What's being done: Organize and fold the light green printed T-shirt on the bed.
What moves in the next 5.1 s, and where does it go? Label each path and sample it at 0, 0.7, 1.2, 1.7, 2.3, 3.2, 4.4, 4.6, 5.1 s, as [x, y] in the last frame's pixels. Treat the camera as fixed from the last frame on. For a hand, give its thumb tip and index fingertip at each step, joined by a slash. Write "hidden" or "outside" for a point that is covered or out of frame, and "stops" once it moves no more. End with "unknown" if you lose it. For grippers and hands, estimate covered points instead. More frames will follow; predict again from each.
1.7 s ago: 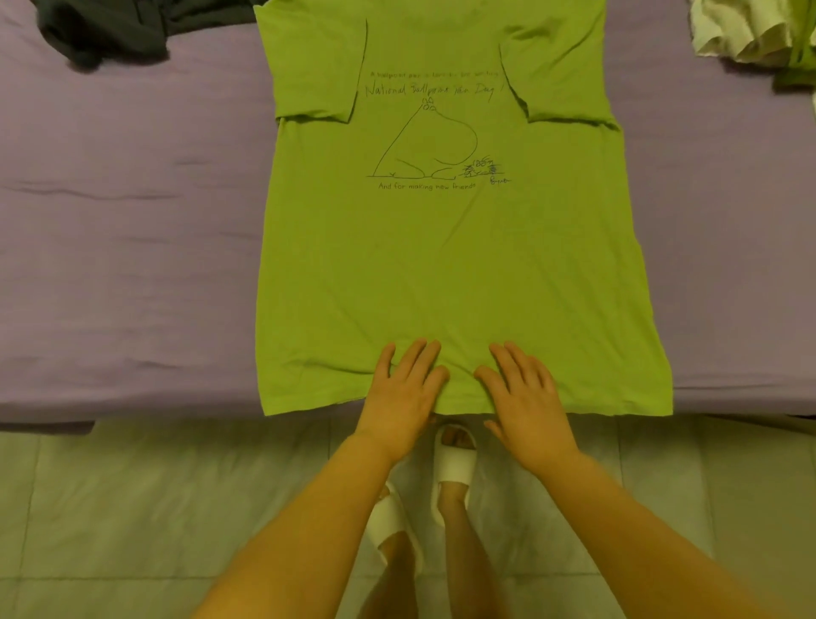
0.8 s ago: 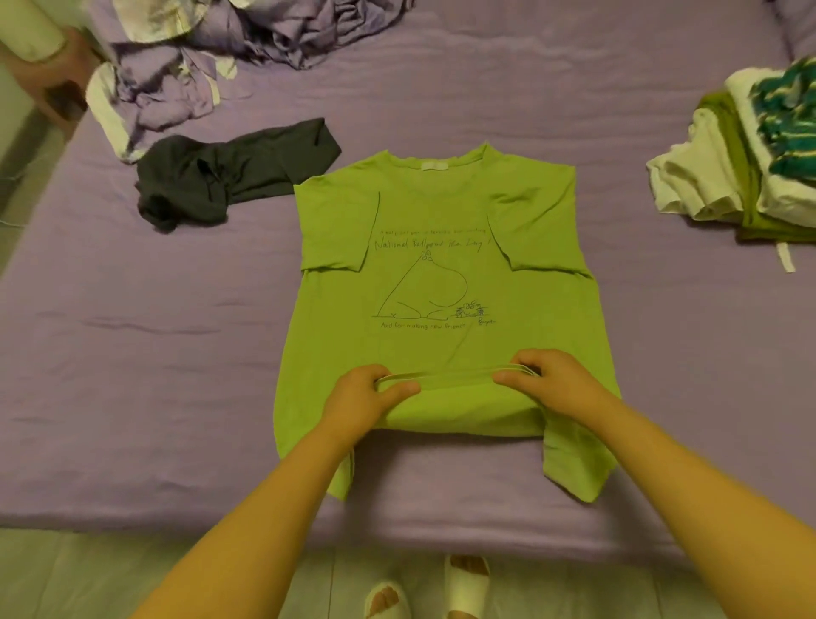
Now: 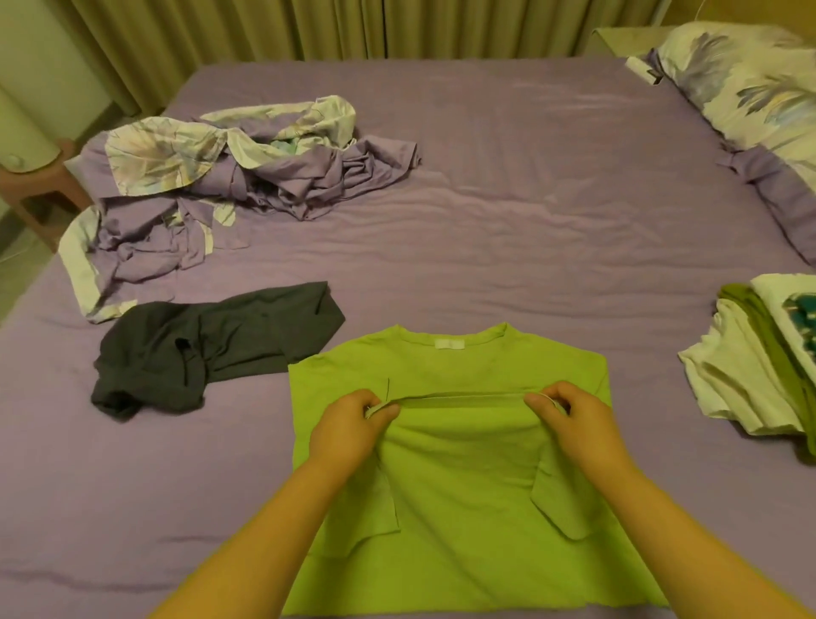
light green printed T-shirt: [459, 472] [450, 463] [450, 453] [446, 451] [479, 445] [431, 441] [533, 447] [536, 444] [543, 436]
left hand: [397, 402]/[380, 419] [476, 404]/[484, 384] [522, 397]/[523, 355] [525, 394]/[513, 365] [388, 455]/[386, 433] [288, 389]/[283, 382] [524, 440]/[508, 418] [551, 475]/[528, 445] [602, 508]/[601, 498]
right hand: [526, 396]/[533, 406] [499, 380]/[500, 355] [565, 390]/[556, 377] [539, 372]/[538, 372] [412, 417]/[421, 422] [309, 386]/[323, 367] [589, 410]/[611, 370] [602, 440]/[609, 409] [624, 497]/[605, 482]

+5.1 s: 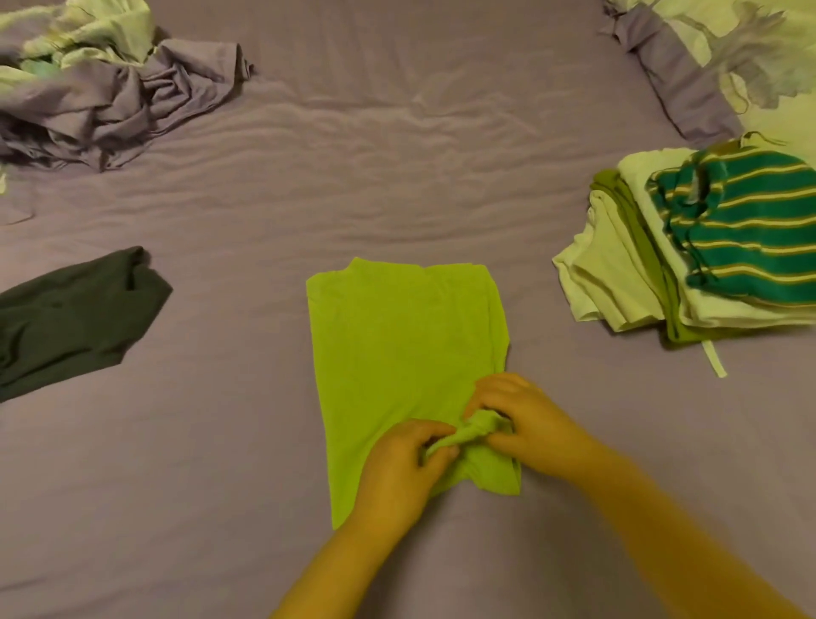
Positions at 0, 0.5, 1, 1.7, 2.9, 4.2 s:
light green printed T-shirt: [411, 376] [418, 379] [407, 437] [384, 550] [385, 451] [379, 443]
left hand: [456, 446]/[459, 435] [362, 458]/[349, 463] [317, 511]/[302, 534] outside [355, 444]/[343, 413] [331, 416]/[332, 402]
right hand: [478, 430]/[465, 416] [480, 452]/[507, 427] [483, 487]/[521, 442] outside/[539, 572] [416, 421]/[414, 405] [405, 409]/[408, 389]

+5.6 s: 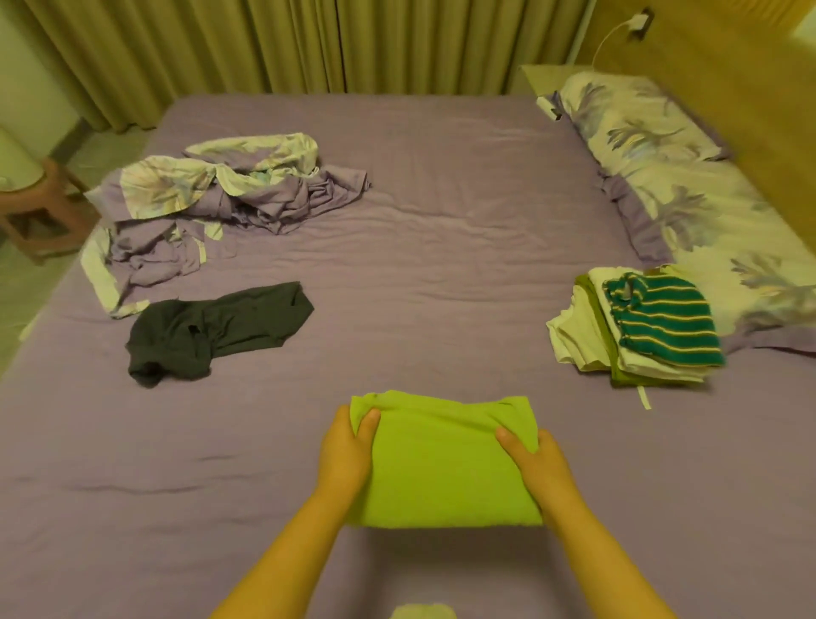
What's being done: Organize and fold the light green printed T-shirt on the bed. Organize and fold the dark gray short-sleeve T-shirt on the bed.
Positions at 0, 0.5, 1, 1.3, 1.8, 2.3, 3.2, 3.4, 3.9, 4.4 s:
light green printed T-shirt: [444, 462] [562, 448] [750, 368] [744, 323] [677, 306] [690, 302] [641, 309] stops
left hand: [373, 410]/[370, 412] [461, 370]/[445, 340] [672, 317]/[659, 313] [677, 286]/[669, 282] [639, 278]/[620, 266] [642, 310]/[618, 303] [386, 585]/[360, 561] outside [97, 578]/[91, 557] [122, 382]/[123, 381]
right hand: [496, 431]/[507, 434] [680, 409]/[660, 409] outside [812, 304]/[809, 303] [732, 297]/[726, 290] [690, 311]/[680, 297] [474, 490]/[457, 452] [343, 583]/[335, 528] [232, 484]/[237, 452] [212, 338]/[219, 327]

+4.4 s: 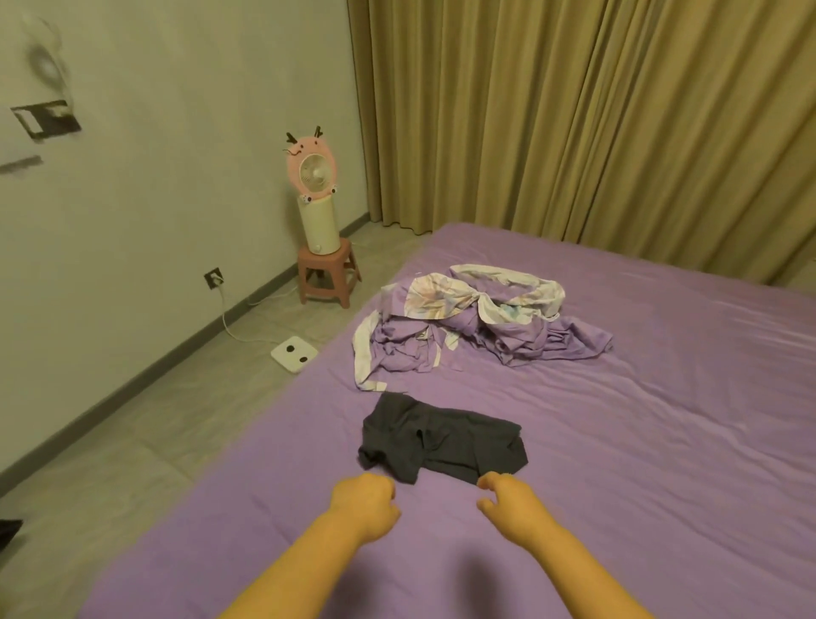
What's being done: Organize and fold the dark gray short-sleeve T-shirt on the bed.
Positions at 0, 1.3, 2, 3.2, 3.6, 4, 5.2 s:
dark gray short-sleeve T-shirt: [440, 440] [466, 415] [584, 530] outside outside outside outside
left hand: [397, 500]/[390, 492] [462, 339]/[463, 344] [657, 401]/[639, 322] outside unknown
right hand: [479, 493]/[480, 477] [457, 386]/[499, 350] [696, 326]/[668, 321] unknown

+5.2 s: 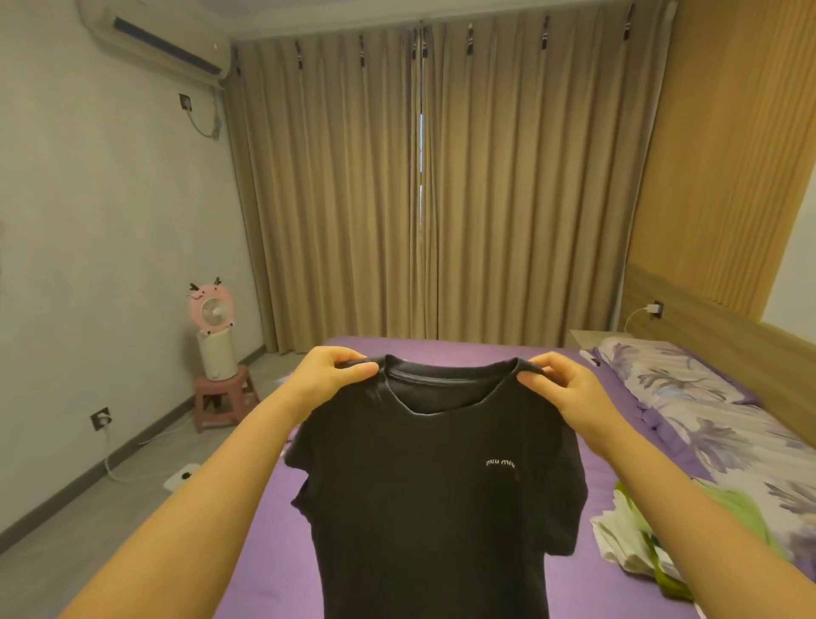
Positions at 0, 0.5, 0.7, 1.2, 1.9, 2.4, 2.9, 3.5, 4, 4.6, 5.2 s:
dark gray short-sleeve T-shirt: [436, 504] [446, 497] [443, 512] [429, 589] [436, 544] [439, 553] [437, 551] [440, 546] [436, 545] [436, 535] [442, 560]
left hand: [375, 362]/[378, 366] [370, 382]/[376, 376] [371, 417]/[373, 417] [380, 523]/[382, 528] [405, 471]/[405, 475] [473, 513]/[479, 503] [501, 526]/[495, 499] [469, 535]/[464, 512] [401, 506]/[399, 483] [381, 496]/[375, 498] [411, 522]/[409, 505]
right hand: [518, 374]/[515, 372] [523, 390]/[520, 397] [506, 429]/[508, 438] [491, 541]/[488, 546] [486, 484]/[490, 490] [483, 511]/[492, 505] [515, 517]/[522, 500] [493, 502]/[494, 497] [428, 514]/[437, 501] [388, 514]/[397, 498] [421, 554]/[432, 542]

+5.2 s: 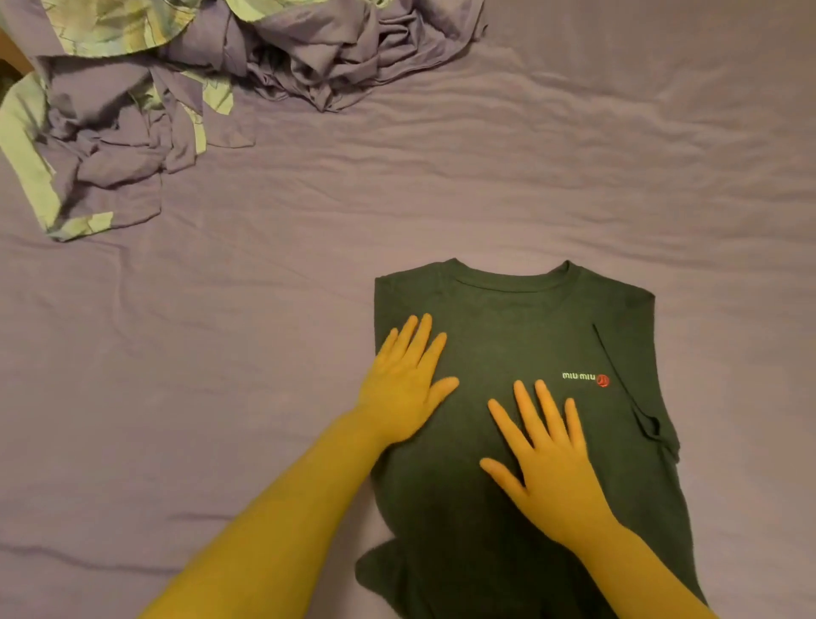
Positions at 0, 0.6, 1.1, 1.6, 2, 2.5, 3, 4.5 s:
dark gray short-sleeve T-shirt: [525, 447] [542, 479] [572, 572] [548, 536] [544, 507] [538, 480] [554, 540] [519, 497]
left hand: [450, 373]/[436, 326] [447, 530]/[389, 475] outside/[389, 616] outside outside/[444, 617] outside outside outside
right hand: [486, 451]/[497, 402] [539, 603]/[536, 555] outside outside outside/[605, 618] outside outside outside

